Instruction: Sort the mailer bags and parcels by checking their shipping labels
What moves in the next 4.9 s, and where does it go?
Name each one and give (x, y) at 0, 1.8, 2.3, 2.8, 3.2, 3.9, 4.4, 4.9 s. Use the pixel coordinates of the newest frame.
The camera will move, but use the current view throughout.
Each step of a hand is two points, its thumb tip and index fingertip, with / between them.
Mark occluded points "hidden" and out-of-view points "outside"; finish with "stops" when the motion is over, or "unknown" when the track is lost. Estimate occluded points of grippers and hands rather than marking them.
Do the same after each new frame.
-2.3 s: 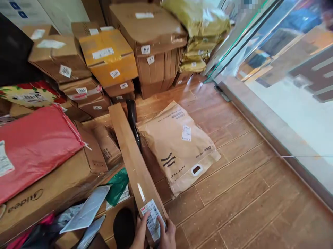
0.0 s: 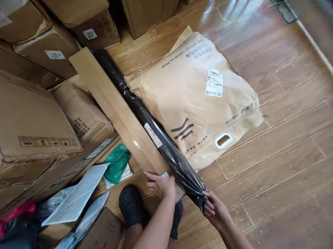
long narrow cardboard box: (122, 119) (120, 126) stops
long black wrapped parcel: (148, 127) (124, 127) (124, 127) (124, 127) (124, 127) (124, 127) (124, 127) hidden
white bubble mailer: (77, 194) (124, 227) hidden hidden hidden hidden hidden hidden
left hand: (170, 173)/(142, 174) (119, 173)/(119, 167) unknown
right hand: (200, 189)/(206, 199) (132, 210)/(138, 206) unknown

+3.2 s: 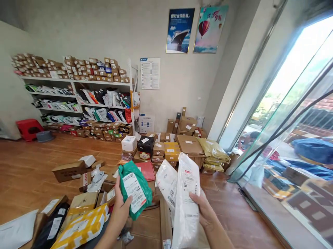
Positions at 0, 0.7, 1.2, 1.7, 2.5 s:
white bubble mailer: (186, 201) (117, 248) outside outside outside
green mailer bag: (134, 188) (102, 197) (110, 197) (100, 201) outside
small white mailer: (167, 181) (88, 227) (97, 228) (83, 237) hidden
left hand: (132, 192)/(119, 176) (87, 217)/(95, 214) (91, 232)/(104, 217) (64, 222)/(82, 208) outside
right hand: (187, 194)/(183, 187) (123, 241)/(130, 223) outside/(129, 234) outside/(143, 225) (117, 241)/(125, 223)

